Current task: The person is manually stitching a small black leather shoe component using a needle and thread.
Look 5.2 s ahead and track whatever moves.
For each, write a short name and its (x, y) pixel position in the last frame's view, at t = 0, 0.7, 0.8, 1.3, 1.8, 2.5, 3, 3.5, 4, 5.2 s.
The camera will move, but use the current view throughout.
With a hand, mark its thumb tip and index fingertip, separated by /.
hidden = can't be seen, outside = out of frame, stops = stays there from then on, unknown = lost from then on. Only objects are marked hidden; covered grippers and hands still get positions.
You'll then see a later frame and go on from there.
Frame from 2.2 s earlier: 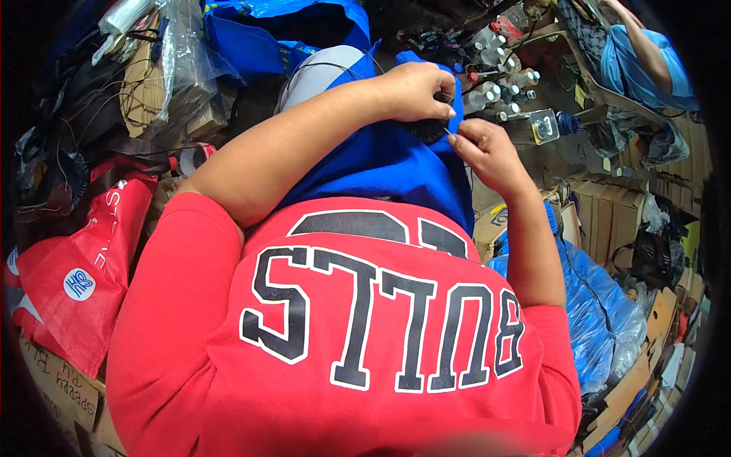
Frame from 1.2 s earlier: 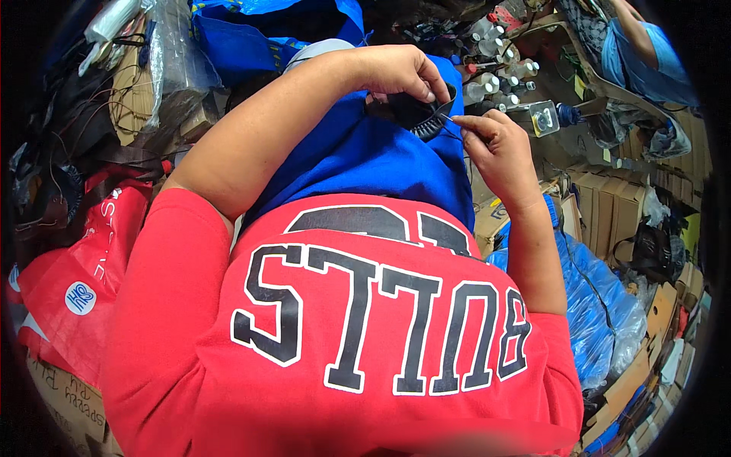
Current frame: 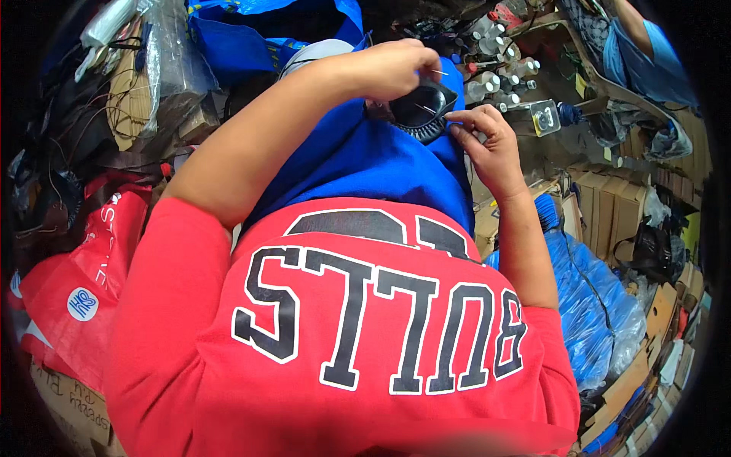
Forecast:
black leather shoe upper: (418, 110) (422, 108) (422, 108) (425, 109) (424, 107) (425, 108) (434, 112) (434, 111) (422, 105) (412, 100)
sewing needle: (439, 72) (427, 110) (426, 111) (425, 110) (423, 110) (454, 117) (449, 117) hidden hidden hidden
long black thread: (466, 160) (331, 59) (331, 59) (331, 57) (329, 57) (331, 58) (337, 57) (460, 119) (339, 58) (332, 61)
left hand: (406, 76)/(438, 76) (404, 105)/(422, 103) (405, 104)/(422, 104) (411, 108)/(426, 108) (412, 112)/(426, 101) (409, 110)/(405, 107) (430, 111)/(429, 107) (428, 113)/(429, 106) (403, 115)/(409, 110) (87, 29)/(88, 23)
right hand: (452, 130)/(451, 119) (459, 129)/(447, 118) (459, 127)/(447, 117) (458, 130)/(447, 117) (452, 131)/(445, 112) (465, 125)/(466, 125) (465, 135)/(462, 131) (511, 102)/(517, 97) (461, 125)/(454, 119) (577, 245)/(585, 234)

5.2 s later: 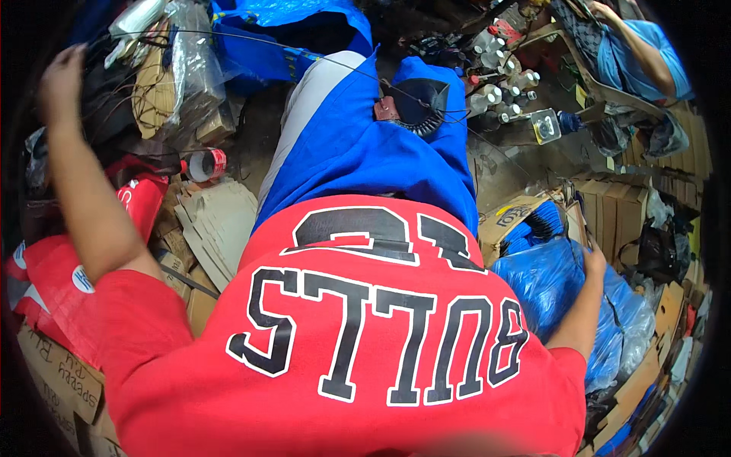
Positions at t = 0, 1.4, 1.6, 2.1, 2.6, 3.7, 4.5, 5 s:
black leather shoe upper: (417, 106) (416, 117) (421, 117) (423, 119) (420, 115) (422, 106) (425, 116) (431, 124)
long black thread: (343, 65) (334, 61) (337, 62) (335, 61) (335, 63) (382, 78) (334, 65) (343, 64)
left hand: (115, 22)/(116, 17) (437, 112)/(437, 106) (436, 114)/(440, 111) (426, 123)/(443, 118) (424, 105)/(421, 92) (337, 30)/(341, 41) (433, 106)/(434, 93) (443, 120)/(440, 111)
right hand: (583, 248)/(590, 236) (455, 122)/(452, 117) (452, 132)/(451, 124) (457, 128)/(448, 125) (443, 124)/(444, 119) (501, 151)/(503, 129) (440, 122)/(457, 120) (482, 171)/(492, 183)

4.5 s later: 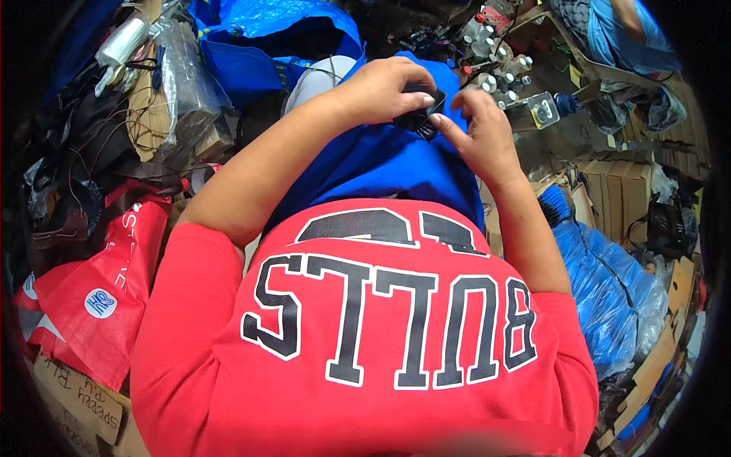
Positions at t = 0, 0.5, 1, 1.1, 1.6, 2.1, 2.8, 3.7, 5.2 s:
sewing needle: hidden hidden hidden hidden hidden hidden (397, 122) (425, 122) (453, 121)
sewing needle: hidden hidden (441, 127) (442, 127) (441, 125) (444, 124) (422, 117) (433, 123) hidden
long black thread: (324, 72) (332, 70) (448, 139) (447, 139) (449, 139) (478, 162) (326, 72) (334, 71) (339, 75)
left hand: (427, 104)/(426, 90) (439, 116)/(434, 107) (425, 114)/(437, 112) (425, 114)/(439, 112) (429, 114)/(443, 114) (430, 117)/(443, 115) (381, 120)/(395, 115) (408, 116)/(421, 115) (416, 117)/(419, 113)
right hand: (435, 118)/(453, 115) (481, 164)/(493, 176) (467, 144)/(455, 130) (469, 145)/(456, 130) (463, 146)/(453, 130) (460, 133)/(449, 125) (448, 146)/(438, 128) (455, 137)/(438, 124) (463, 148)/(465, 149)

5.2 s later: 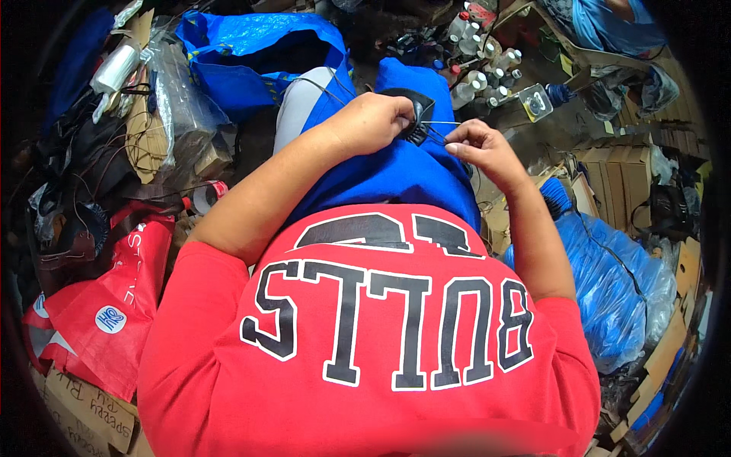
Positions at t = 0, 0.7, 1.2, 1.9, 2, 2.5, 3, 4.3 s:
black leather shoe upper: (415, 114) (409, 111) (399, 113) (399, 113) (399, 113) (399, 113) (405, 120) (405, 124)
sewing needle: (441, 122) hidden hidden hidden hidden hidden (431, 111) hidden
long black thread: (326, 87) (316, 83) (383, 108) (284, 86) (318, 106) (314, 110) (301, 103) (298, 102)
left hand: (404, 122)/(407, 118) (399, 125)/(401, 120) (352, 70)/(357, 73) (95, 107)/(91, 102) (216, 84)/(219, 62) (264, 104)/(257, 119) (407, 114)/(414, 96) (409, 117)/(419, 104)
right hand: (453, 149)/(455, 149) (439, 127)/(435, 123) (498, 65)/(482, 67) (583, 203)/(590, 191) (543, 176)/(547, 156) (479, 129)/(484, 141) (456, 115)/(447, 108) (430, 131)/(426, 128)

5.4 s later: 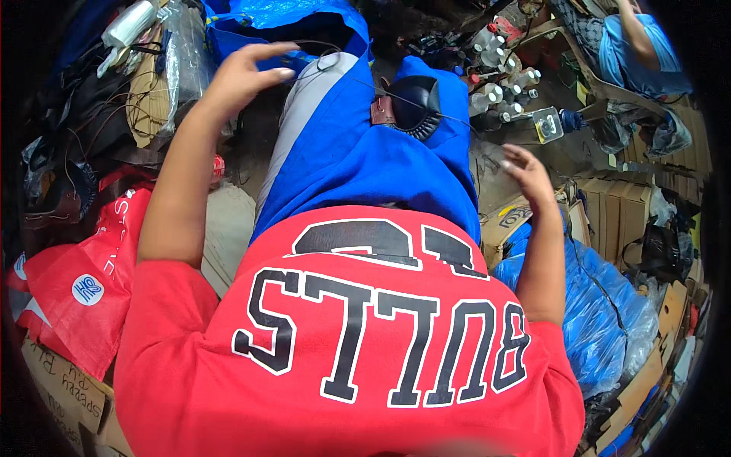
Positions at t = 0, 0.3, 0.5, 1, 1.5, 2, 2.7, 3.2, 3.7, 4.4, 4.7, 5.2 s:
black leather shoe upper: (412, 106) (420, 112) (420, 119) (420, 120) (424, 126) (418, 124) (424, 125) (416, 113) stops
sewing needle: hidden hidden hidden hidden (473, 155) (441, 132) (444, 129) (420, 120) (428, 123) stops
sewing needle: hidden hidden hidden hidden hidden hidden hidden (414, 84) (418, 119) stops
long black thread: (354, 78) (321, 72) (328, 73) (329, 62) (452, 149) (328, 60) (328, 59) (331, 57) (336, 59) stops
left hand: (293, 62)/(296, 44) (387, 135)/(400, 115) (390, 149)/(403, 131) (424, 110)/(429, 101) (433, 122)/(431, 112) (424, 119)/(440, 117) (427, 122)/(443, 119) (385, 92)/(408, 89) (393, 120)/(405, 114) (397, 115)/(411, 114) (406, 115)/(418, 115) (410, 124)/(414, 115)
right hand: (505, 151)/(503, 138) (434, 96)/(441, 92) (438, 119)/(451, 129) (444, 128)/(461, 134) (476, 171)/(493, 188) (461, 149)/(454, 139) (458, 136)/(451, 130) (446, 139)/(443, 126) (445, 147)/(438, 132) (449, 134)/(437, 126) (447, 139)/(435, 127) (441, 137)/(436, 122)

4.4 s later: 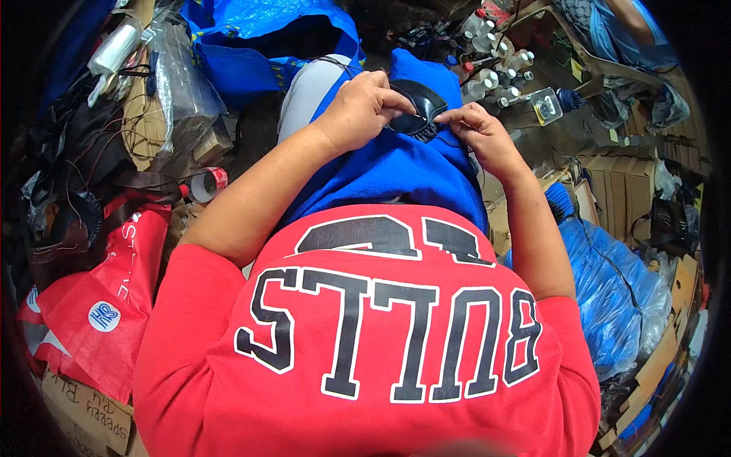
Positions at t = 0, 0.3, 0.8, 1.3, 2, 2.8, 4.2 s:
sewing needle: (429, 120) (430, 120) (431, 115) (412, 114) hidden hidden hidden
sewing needle: (418, 115) (418, 115) (417, 114) (442, 118) (452, 118) hidden hidden
long black thread: (329, 61) (329, 61) (329, 61) (333, 62) (447, 131) (440, 119) (282, 94)
left hand: (396, 113)/(410, 110) (405, 112)/(417, 111) (409, 121)/(413, 111) (398, 117)/(397, 110) (412, 116)/(413, 110) (415, 119)/(413, 112) (50, 125)/(45, 125)
right hand: (450, 127)/(437, 120) (448, 132)/(435, 121) (441, 131)/(435, 116) (454, 123)/(456, 123) (471, 115)/(470, 108) (457, 119)/(461, 106) (612, 239)/(615, 237)

